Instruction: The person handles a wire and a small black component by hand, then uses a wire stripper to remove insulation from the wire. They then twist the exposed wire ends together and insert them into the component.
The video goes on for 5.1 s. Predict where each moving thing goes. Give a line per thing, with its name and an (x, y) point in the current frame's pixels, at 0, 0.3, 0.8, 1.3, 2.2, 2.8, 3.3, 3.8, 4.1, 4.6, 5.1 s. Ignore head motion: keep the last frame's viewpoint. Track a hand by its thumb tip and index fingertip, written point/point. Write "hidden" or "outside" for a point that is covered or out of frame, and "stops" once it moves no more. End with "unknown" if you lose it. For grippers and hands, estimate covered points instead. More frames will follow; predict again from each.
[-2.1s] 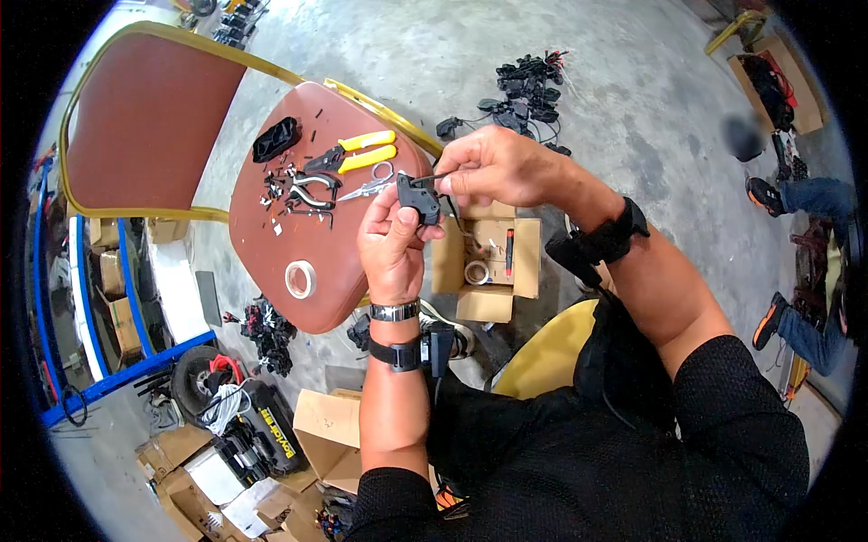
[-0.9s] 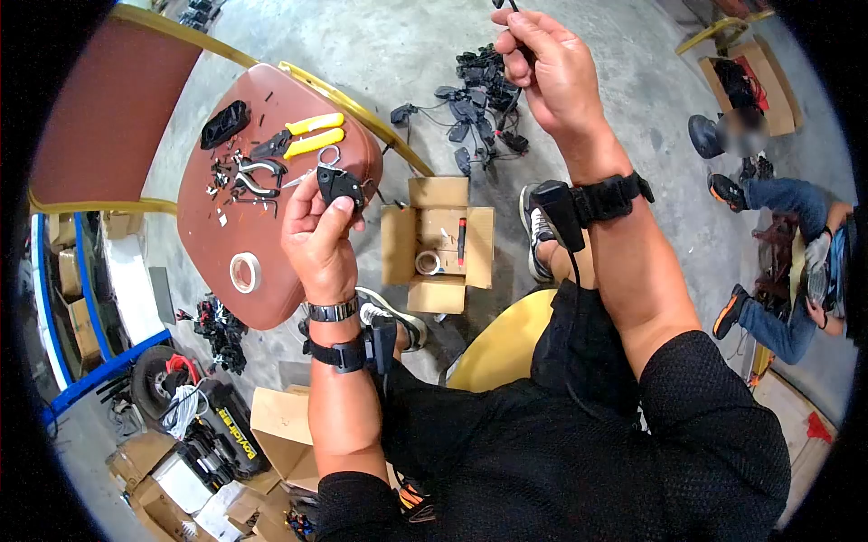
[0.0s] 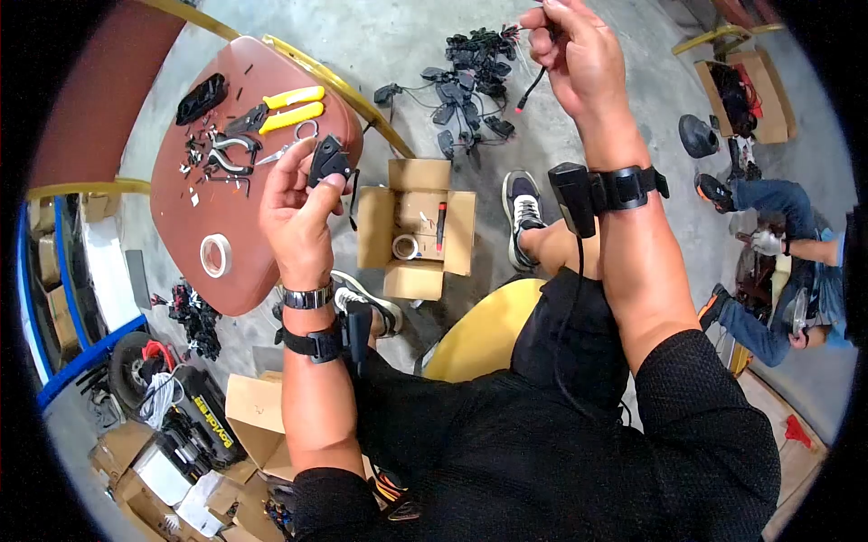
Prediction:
black plastic switch housing: (327, 163) (352, 169) (357, 178) (366, 187) (409, 220) (358, 188) (360, 162) (369, 162) (364, 163) (353, 161) (365, 164)
black switch housing with clamp: hidden hidden hidden hidden (469, 107) (400, 173) (396, 170) (413, 186) (401, 197) (407, 164) (404, 161)
black cable with red connector: (533, 84) (527, 101) hidden hidden hidden hidden hidden hidden hidden hidden hidden
left hand: (334, 177)/(314, 143) (362, 184)/(346, 147) (356, 188)/(346, 154) (374, 202)/(367, 174) (411, 238)/(403, 212) (365, 196)/(356, 176) (366, 178)/(356, 152) (370, 177)/(360, 150) (367, 176)/(356, 150) (344, 169)/(343, 144) (346, 168)/(357, 144)
right hand: (551, 3)/outside (480, 42)/(467, 34) (386, 172)/(368, 165) (487, 138)/(482, 134) (478, 100)/(477, 96) (413, 143)/(404, 143) (403, 147)/(392, 148) (412, 163)/(410, 151) (417, 170)/(408, 155) (425, 153)/(413, 141) (420, 150)/(406, 136)

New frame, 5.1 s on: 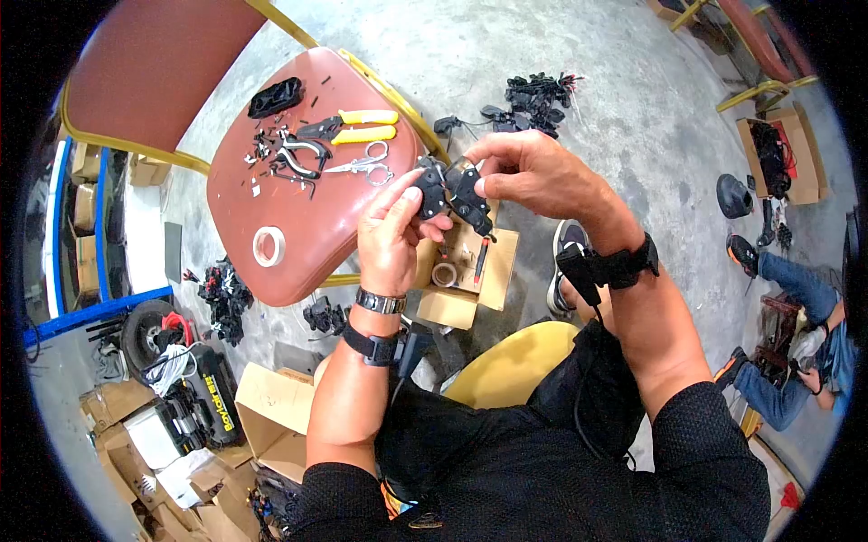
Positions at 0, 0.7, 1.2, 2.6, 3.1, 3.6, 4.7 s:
black plastic switch housing: (430, 191) (429, 189) (423, 190) (435, 198) (456, 201) (463, 158) (526, 72)
black switch housing with clamp: (467, 195) (460, 196) (459, 194) (471, 200) (491, 222) (503, 180) (546, 112)
small black component with wire: hidden hidden hidden hidden hidden (458, 188) (459, 215)
black cable with red connector: hidden hidden hidden hidden hidden (552, 204) (576, 163)
left hand: (413, 192)/(424, 172) (412, 189)/(421, 172) (412, 197)/(414, 175) (444, 210)/(433, 184) (453, 214)/(449, 193) (447, 205)/(453, 199) (456, 221)/(460, 225)
right hand: (482, 188)/(471, 173) (475, 190)/(466, 175) (476, 184)/(467, 169) (481, 195)/(469, 180) (474, 195)/(474, 185) (493, 145)/(490, 154) (559, 78)/(547, 84)

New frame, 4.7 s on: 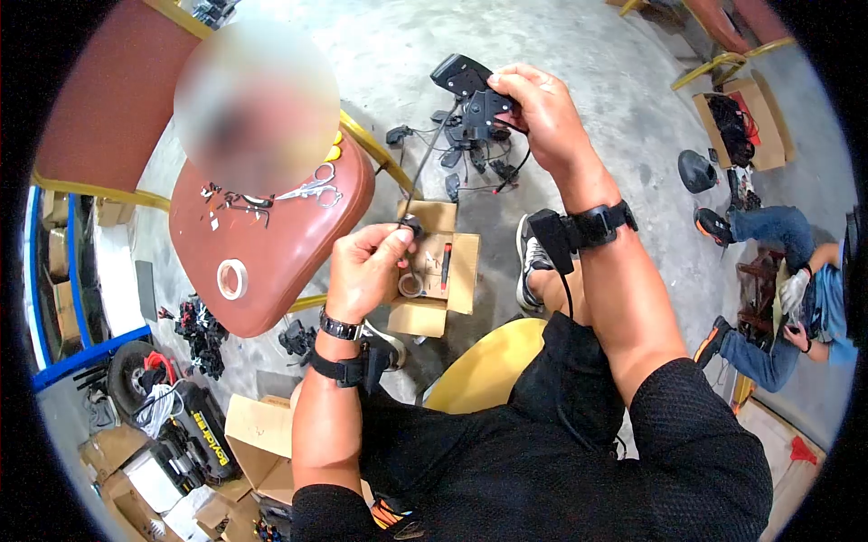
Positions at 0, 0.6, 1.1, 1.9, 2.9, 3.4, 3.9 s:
black plastic switch housing: (461, 76) (484, 67) (490, 87) (517, 94) hidden hidden hidden
black switch housing with clamp: (486, 114) (502, 106) (512, 113) (531, 88) (507, 118) hidden hidden
small black component with wire: (410, 228) (400, 215) (415, 202) (448, 163) (441, 164) (434, 168) (431, 163)
black cable with red connector: (521, 161) (535, 160) (557, 164) (579, 148) hidden hidden hidden
left hand: (406, 235)/(412, 237) (385, 221)/(396, 225) (394, 207)/(406, 206) (438, 160)/(444, 166) (429, 162)/(436, 171) (423, 166)/(429, 176) (419, 165)/(425, 173)
right hand: (496, 78)/(484, 85) (516, 71)/(504, 77) (515, 84)/(514, 90) (529, 87)/(528, 76) (524, 111)/(499, 102) (516, 98)/(505, 87) (478, 141)/(458, 133)

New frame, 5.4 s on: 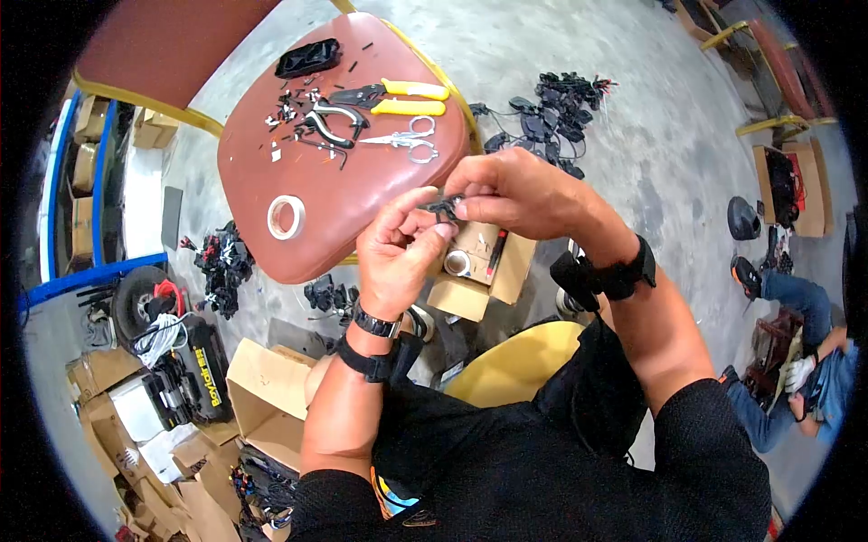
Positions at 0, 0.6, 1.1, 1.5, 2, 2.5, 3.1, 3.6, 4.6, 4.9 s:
small black component with wire: (445, 209) (436, 202) (454, 192) (442, 186) (427, 178) (411, 170) (446, 136) (432, 111) hidden hidden
yellow-handled wire stripper: (382, 98) (382, 98) (382, 98) (381, 99) (399, 41) (531, 133) (521, 173) (504, 161) (512, 179) (503, 183)
left hand: (445, 229)/(435, 195) (428, 207)/(439, 209) (441, 190)/(446, 195) (471, 204)/(469, 209) (459, 205)/(465, 204) (405, 185)/(413, 159) (456, 177)/(464, 155) (460, 183)/(463, 166) (464, 184)/(467, 182) (455, 193)/(452, 190)
right hand: (464, 210)/(455, 193) (445, 206)/(438, 197) (434, 103)/(429, 76) (403, 110)/(399, 76) (410, 53)/(411, 41) (507, 174)/(498, 161) (515, 214)/(512, 194) (502, 195)/(501, 184) (506, 209)/(498, 179) (497, 215)/(494, 182)

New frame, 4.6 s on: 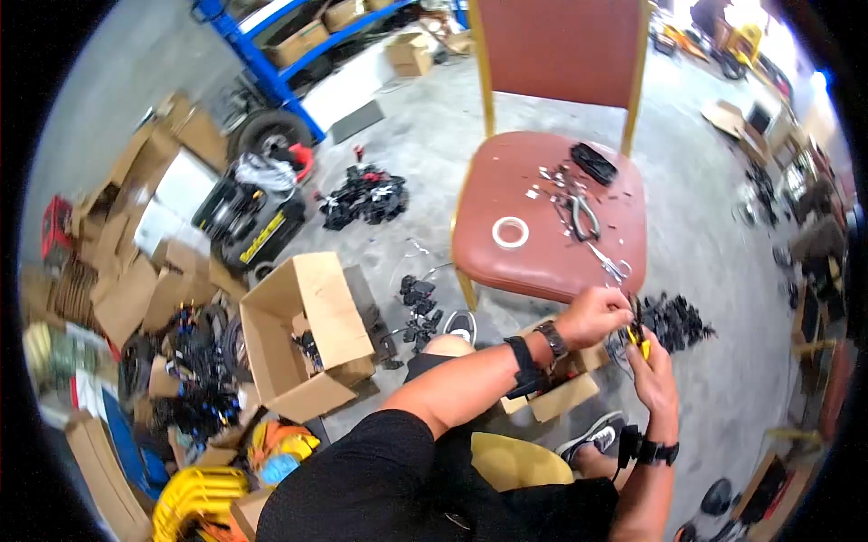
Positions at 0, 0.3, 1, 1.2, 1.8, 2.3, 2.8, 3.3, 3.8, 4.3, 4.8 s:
yellow-handled wire stripper: (639, 337) (633, 336) (630, 335) (629, 335) (628, 332) (623, 342) stops
left hand: (627, 317)/(627, 317) (622, 317)/(619, 315) (624, 317)/(621, 321) (624, 317)/(621, 321) (621, 324)/(637, 293) (619, 341)/(643, 313) stops
right hand: (631, 348)/(635, 331) (625, 347)/(632, 331) (624, 346)/(634, 323) (625, 346)/(631, 324) (628, 349)/(622, 343) (628, 363)/(626, 363) (624, 361)/(621, 359) (625, 362)/(621, 349) (624, 362)/(618, 351) (623, 359)/(620, 349) (616, 362)/(623, 355)

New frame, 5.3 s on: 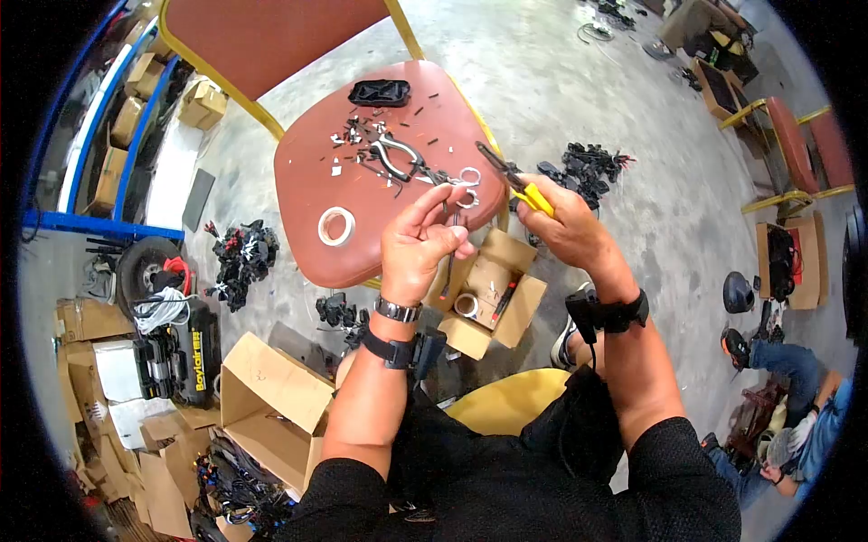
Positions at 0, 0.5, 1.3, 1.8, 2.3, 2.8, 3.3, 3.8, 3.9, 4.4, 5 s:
small black component with wire: (439, 179) (409, 175) (444, 181) (489, 195) (477, 189) (456, 169) (394, 192) (400, 205) (408, 206) (412, 209) (483, 265)
black cable with red connector: (449, 268) (422, 249) (422, 251) (408, 259) (397, 215) (405, 197) (403, 221) stops
yellow-handled wire stripper: (521, 184) (457, 140) (440, 131) (440, 131) (440, 131) (440, 131) (440, 131) (441, 132) (442, 132) (486, 118) (552, 193)
left hand: (462, 232)/(448, 185) (428, 216)/(418, 181) (429, 230)/(429, 191) (400, 216)/(399, 186) (390, 188)/(386, 163) (400, 171)/(395, 156) (379, 175)/(384, 172) (389, 183)/(398, 185) (395, 184)/(406, 184) (410, 183)/(418, 179) (485, 241)/(490, 241)
right hand: (522, 214)/(516, 187) (466, 166)/(465, 127) (454, 191)/(434, 166) (493, 198)/(486, 176) (478, 198)/(475, 180) (465, 175)/(460, 153) (469, 193)/(460, 171) (461, 155)/(464, 126) (455, 155)/(457, 124) (503, 153)/(480, 128) (559, 224)/(526, 188)

